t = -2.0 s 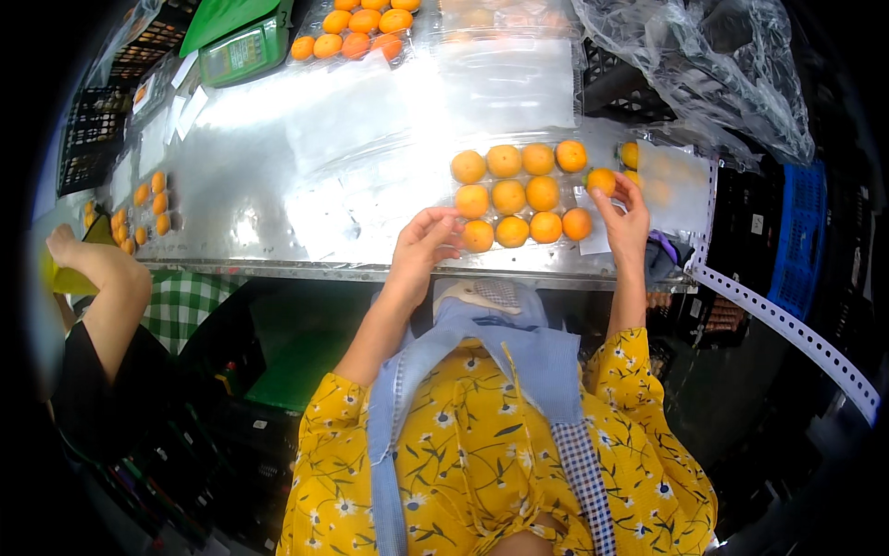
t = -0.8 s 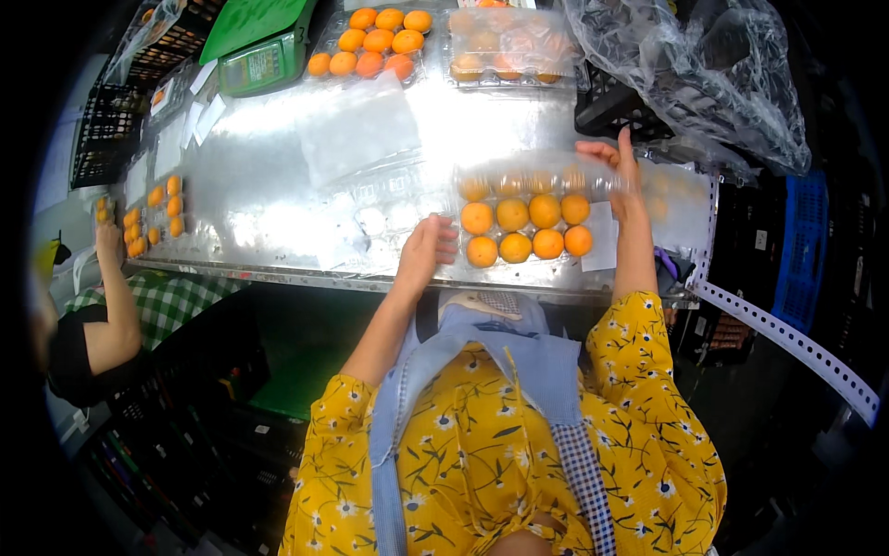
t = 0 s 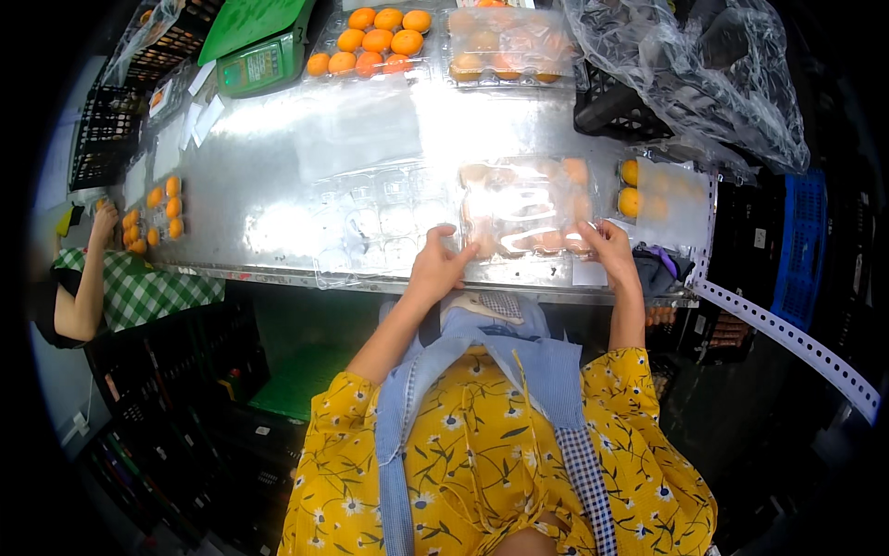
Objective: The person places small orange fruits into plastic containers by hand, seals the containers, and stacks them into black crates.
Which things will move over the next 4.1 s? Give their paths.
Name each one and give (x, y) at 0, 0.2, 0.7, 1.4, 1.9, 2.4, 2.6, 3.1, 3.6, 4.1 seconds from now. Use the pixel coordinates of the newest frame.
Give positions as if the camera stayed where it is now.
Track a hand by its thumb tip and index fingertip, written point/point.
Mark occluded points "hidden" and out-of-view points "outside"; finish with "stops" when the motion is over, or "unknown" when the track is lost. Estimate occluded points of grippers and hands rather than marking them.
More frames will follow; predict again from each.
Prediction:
clear plastic clamshell of orange fruits: (526, 208) (520, 201) (521, 199) (528, 193) (530, 193) (521, 190) stops
empty clear clamshell with white liner: (367, 175) (367, 175) (367, 175) (367, 175) (367, 175) (367, 175) (375, 178) (368, 170) (356, 87) (384, 120)
left hand: (472, 245)/(450, 238) (461, 231)/(449, 229) (460, 229)/(452, 228) (490, 238)/(493, 240) (491, 232)/(494, 233) (405, 211)/(394, 199) (329, 191)/(308, 188) (333, 186)/(336, 177) (266, 88)/(277, 75) (348, 102)/(329, 93)
right hand: (577, 226)/(579, 230) (571, 234)/(574, 234) (552, 254)/(547, 252) (562, 246)/(559, 242) (552, 250)/(553, 241) (532, 260)/(524, 263) (462, 214)/(468, 193) (434, 130)/(433, 128) (460, 47)/(455, 48) (443, 96)/(437, 99)

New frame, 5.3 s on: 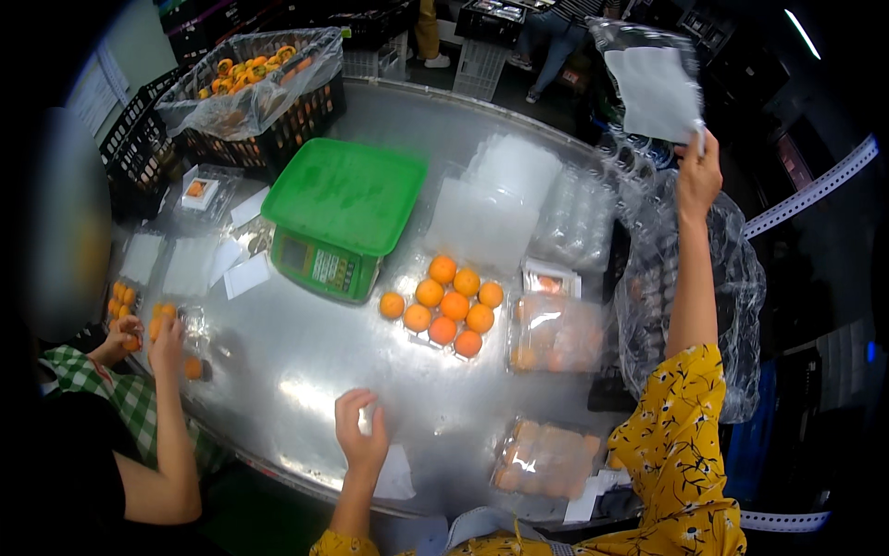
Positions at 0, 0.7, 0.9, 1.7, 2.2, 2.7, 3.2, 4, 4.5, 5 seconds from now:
clear plastic clamshell of orange fruits: (547, 460) (547, 460) (547, 460) (540, 456) (541, 457) (523, 454) (451, 385) (355, 196) stops
empty clear clamshell with white liner: (649, 118) (539, 186) (546, 184) (542, 197) stops
left hand: (380, 410)/(374, 399) (399, 415)/(401, 411) (411, 422)/(412, 415) (499, 455)/(486, 453) (468, 438)/(485, 432) (483, 445)/(478, 438) (393, 387)/(383, 366) (318, 181)/(304, 192) (297, 166)/(287, 179) (313, 178)/(300, 190)
right hand: (693, 141)/(696, 133) (547, 241)/(540, 211) (548, 237)/(543, 207) (571, 471)/(583, 458) (481, 452)/(495, 422) (562, 449)/(580, 433) (512, 402)/(511, 386) (402, 196)/(420, 211) (419, 198)/(432, 204) (404, 204)/(416, 214)

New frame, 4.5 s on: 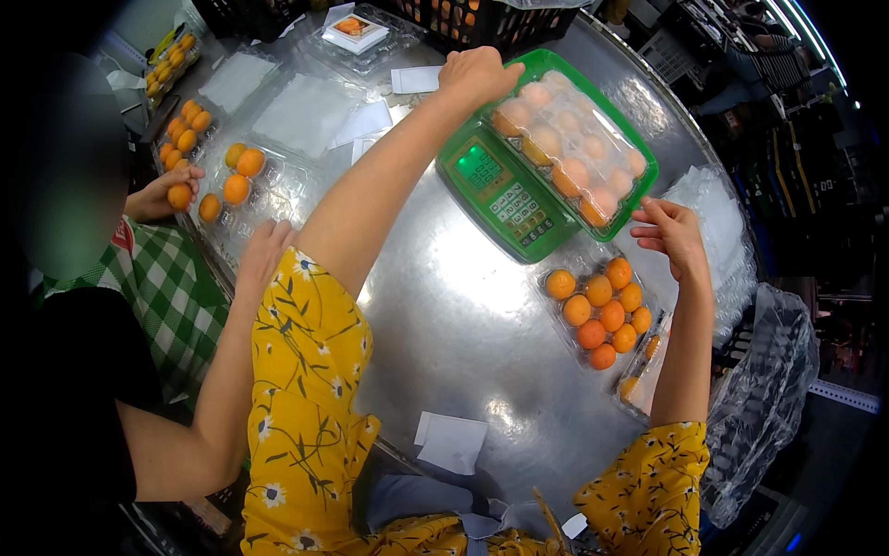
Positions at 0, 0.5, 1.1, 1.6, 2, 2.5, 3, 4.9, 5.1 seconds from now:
clear plastic clamshell of orange fruits: (569, 145) (567, 145) (602, 334) (575, 464) (571, 462) (569, 453) (574, 462) stops
fruit picture label sticker: (680, 334) (680, 334) (680, 334) (680, 334) (680, 334) (680, 334) (680, 334) (658, 313) (682, 312)
left hand: (524, 70)/(494, 73) (531, 93)/(499, 94) (527, 301)/(511, 279) (532, 449)/(517, 425) (502, 455)/(497, 447) (507, 446)/(506, 439) (494, 438)/(487, 425) (503, 437)/(502, 429) (508, 436)/(505, 427)
right hand: (647, 199)/(642, 205) (627, 192)/(621, 203) (614, 390)/(621, 369) (580, 483)/(584, 473) (549, 486)/(543, 478) (541, 474)/(538, 471) (568, 491)/(561, 490) (680, 326)/(683, 329) (704, 332)/(704, 332)

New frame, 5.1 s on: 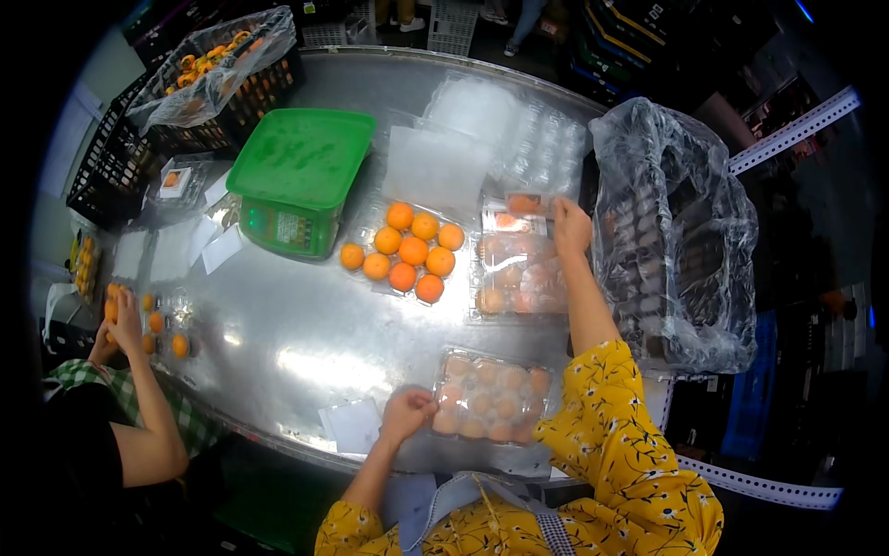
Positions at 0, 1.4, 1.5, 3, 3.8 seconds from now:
fruit picture label sticker: (526, 204) (450, 446) (451, 446) (459, 448) (458, 454)
left hand: (434, 407)/(430, 401) (446, 422)/(445, 431) (446, 422)/(445, 432) (439, 418)/(447, 423) (440, 429)/(441, 438)
right hand: (556, 204)/(561, 204) (460, 448)/(461, 443) (459, 449)/(461, 444) (463, 448)/(465, 444) (465, 451)/(468, 449)

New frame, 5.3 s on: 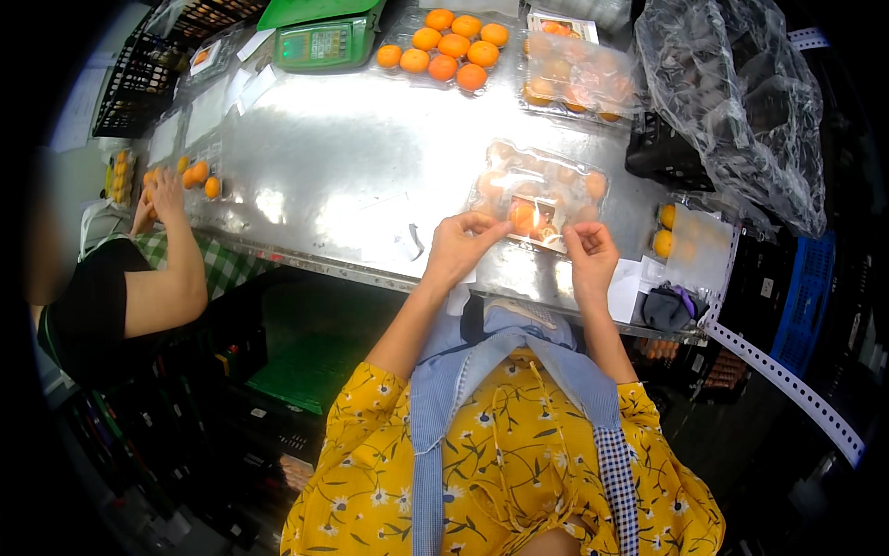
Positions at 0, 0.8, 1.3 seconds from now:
fruit picture label sticker: (536, 221) (536, 200) (536, 199)
left hand: (505, 230)/(498, 232) (508, 201)/(498, 207) (510, 201)/(498, 209)
right hand: (565, 230)/(572, 231) (568, 212)/(575, 214) (569, 211)/(575, 213)

